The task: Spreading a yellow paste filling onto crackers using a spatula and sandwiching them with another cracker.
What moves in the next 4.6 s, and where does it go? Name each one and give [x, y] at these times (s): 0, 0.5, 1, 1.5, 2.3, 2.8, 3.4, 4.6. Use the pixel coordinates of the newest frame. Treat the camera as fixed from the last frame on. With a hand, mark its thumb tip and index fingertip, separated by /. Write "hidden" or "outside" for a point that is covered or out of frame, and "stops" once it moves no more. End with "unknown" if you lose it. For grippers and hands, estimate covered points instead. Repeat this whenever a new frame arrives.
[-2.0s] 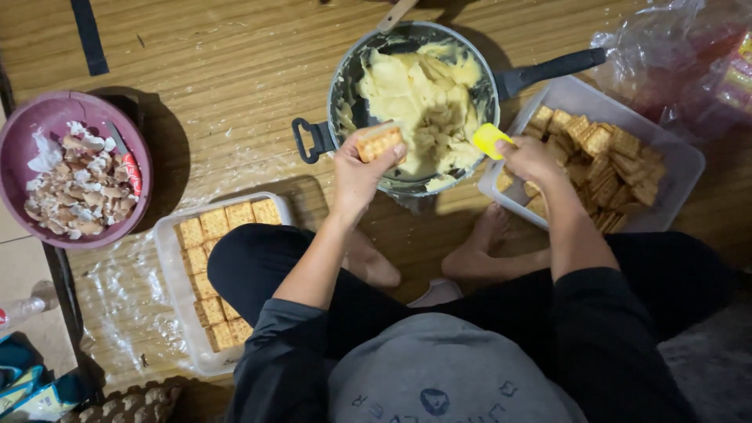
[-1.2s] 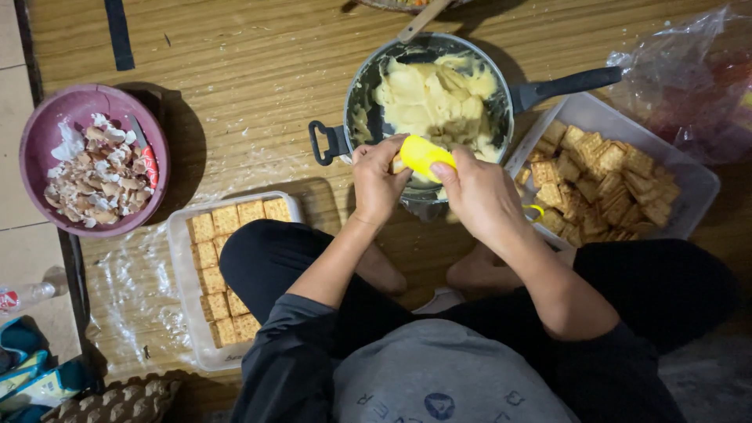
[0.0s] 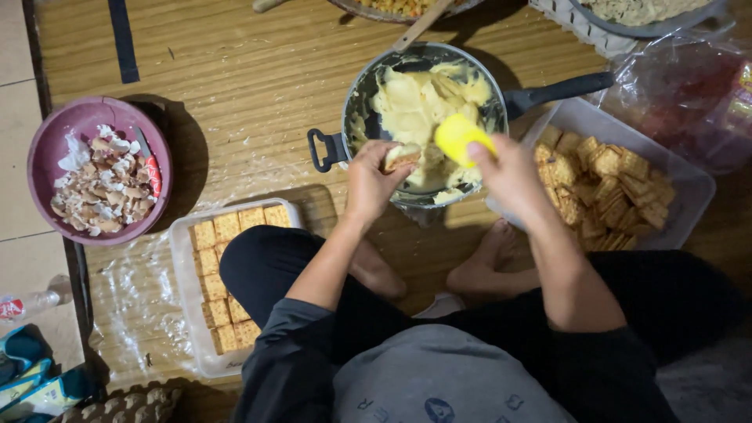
yellow spatula: [468, 143] [435, 156] [435, 160] [490, 140] [429, 162] [459, 148] [499, 156] [443, 153]
filled cracker sandwich: [402, 157] [401, 164] [401, 168] [407, 163] [399, 168] [410, 167] [397, 169] [380, 159]
left hand: [416, 170]/[403, 147] [417, 170]/[408, 149] [418, 173]/[411, 152] [419, 172]/[409, 153] [414, 173]/[405, 156] [421, 174]/[416, 155] [409, 166]/[399, 151] [385, 141]/[392, 150]
right hand: [464, 154]/[473, 158] [437, 160]/[453, 167] [439, 163]/[453, 171] [493, 141]/[499, 147] [433, 166]/[448, 167] [459, 152]/[472, 156] [502, 158]/[504, 169] [442, 152]/[465, 157]

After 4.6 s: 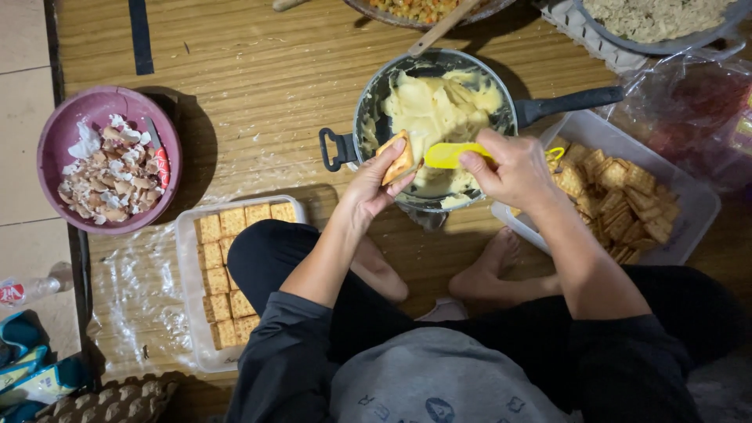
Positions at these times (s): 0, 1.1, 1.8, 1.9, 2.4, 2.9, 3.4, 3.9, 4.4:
yellow spatula: [461, 155] [458, 149] [469, 140] [469, 140] [459, 143] [496, 141] [542, 159] [459, 171] [464, 145]
filled cracker sandwich: [396, 159] [408, 172] [415, 175] [414, 174] [415, 164] [404, 154] [395, 155] [404, 168] [408, 175]
left hand: [403, 141]/[408, 150] [420, 161]/[421, 165] [433, 179]/[422, 158] [434, 178]/[422, 155] [439, 175]/[422, 152] [424, 164]/[410, 142] [394, 139]/[404, 142] [401, 160]/[415, 158] [416, 173]/[425, 163]
right hand: [460, 154]/[483, 160] [462, 148]/[487, 153] [466, 137]/[487, 150] [466, 137]/[487, 149] [462, 142]/[481, 150] [498, 141]/[510, 154] [539, 154]/[558, 164] [464, 172]/[484, 170] [466, 149]/[492, 146]

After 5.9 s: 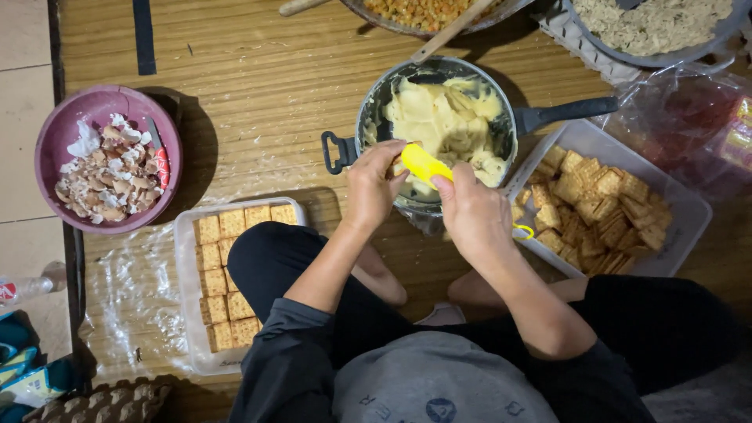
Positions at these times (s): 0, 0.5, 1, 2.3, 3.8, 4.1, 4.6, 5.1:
yellow spatula: [432, 169] [454, 158] [515, 144] [458, 164] [446, 162] [465, 157] [512, 156] [517, 148]
filled cracker sandwich: [399, 166] [411, 161] [394, 151] [419, 169] [410, 165] [423, 166] [409, 154] [425, 156]
left hand: [411, 168]/[408, 147] [421, 165]/[414, 153] [409, 160]/[393, 146] [430, 172]/[425, 157] [427, 171]/[422, 152] [433, 172]/[428, 156] [415, 159]/[397, 141] [415, 150]/[420, 139]
right hand: [435, 179]/[454, 184] [455, 166]/[473, 175] [520, 149]/[518, 157] [461, 170]/[474, 176] [453, 168]/[466, 176] [468, 162]/[481, 172] [521, 156]/[518, 169] [506, 159]/[513, 151]

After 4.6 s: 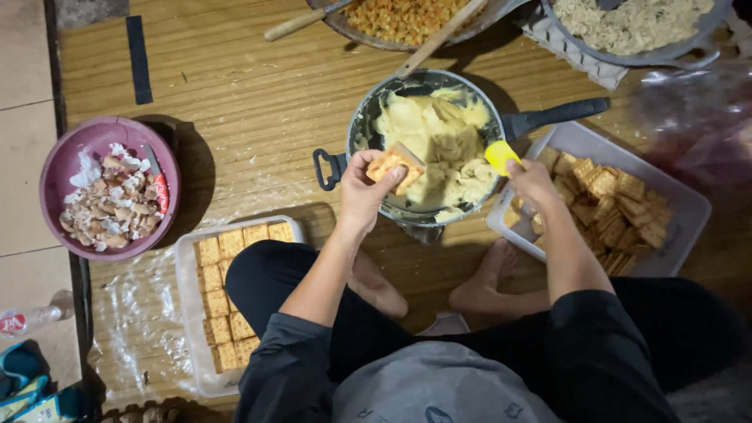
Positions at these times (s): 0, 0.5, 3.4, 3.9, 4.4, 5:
yellow spatula: [504, 160] [505, 155] hidden hidden outside outside
filled cracker sandwich: [396, 168] [411, 169] [216, 240] [196, 248] stops
left hand: [403, 172]/[385, 155] [403, 164]/[407, 152] [221, 253]/[223, 260] [215, 244]/[216, 254] [449, 150]/[449, 124] [540, 198]/[540, 186]
right hand: [514, 160]/[511, 173] [495, 166]/[501, 157] unknown

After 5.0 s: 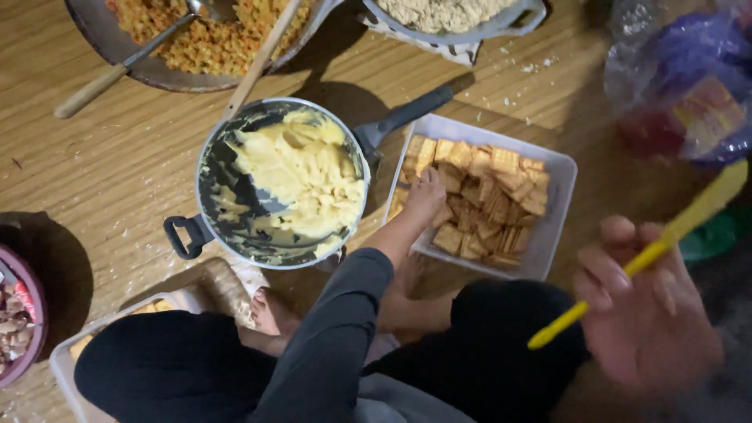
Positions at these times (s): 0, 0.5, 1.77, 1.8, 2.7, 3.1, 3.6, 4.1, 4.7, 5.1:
yellow spatula: [664, 243] [598, 209] [150, 336] [152, 327] [273, 201] [242, 177] [239, 167] [248, 161] [205, 163] [238, 195]
single square cracker: hidden hidden [171, 299] [174, 293] [117, 254] [70, 251] [88, 240] [96, 233] [135, 217] [237, 193]
left hand: [436, 192]/[434, 179] [442, 158]/[432, 149] [144, 354]/[84, 296] [146, 344]/[98, 286] [100, 262]/[109, 244] [56, 259]/[61, 245] [75, 246]/[79, 234] [85, 237]/[88, 227] [130, 222]/[127, 210] [219, 205]/[224, 198]
right hand: [656, 280]/[649, 236] [616, 243]/[610, 210] [211, 291]/[230, 242] [211, 286]/[229, 239] [304, 195]/[312, 188] [274, 179]/[291, 183] [257, 181]/[273, 175] [269, 163]/[265, 168] [237, 158]/[237, 167] [276, 188]/[279, 200]

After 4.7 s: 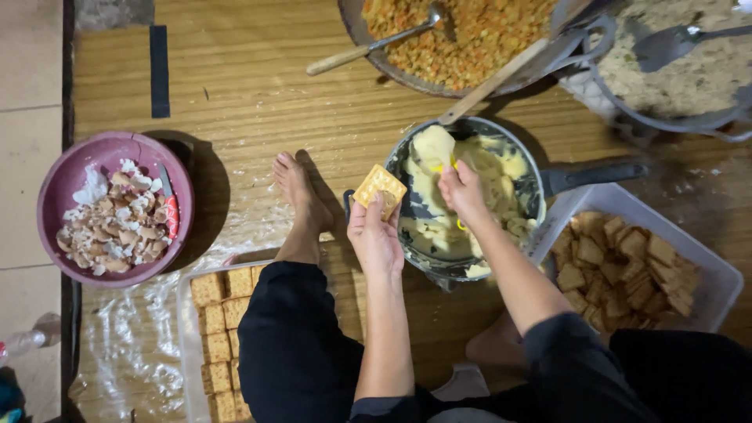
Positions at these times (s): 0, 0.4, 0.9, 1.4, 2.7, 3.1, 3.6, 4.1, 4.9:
yellow spatula: [447, 165] [560, 205] [565, 259] [549, 249] [502, 217] [504, 226] [504, 229] [492, 245] [492, 245]
single square cracker: [381, 192] [477, 202] [515, 260] [487, 243] [442, 218] [438, 210] [434, 218] [439, 219] [471, 214]
left hand: [379, 195]/[371, 183] [453, 206]/[461, 202] [492, 242]/[510, 239] [475, 223]/[491, 222] [426, 208]/[442, 198] [419, 204]/[433, 188] [417, 212]/[431, 197] [414, 209]/[433, 192] [428, 203]/[459, 199]
right hand: [451, 167]/[447, 175] [550, 213]/[543, 224] [565, 263]/[563, 248] [570, 260]/[559, 244] [530, 228]/[522, 219] [524, 246]/[521, 226] [524, 244]/[517, 229] [549, 205]/[546, 209] [587, 223]/[592, 221]

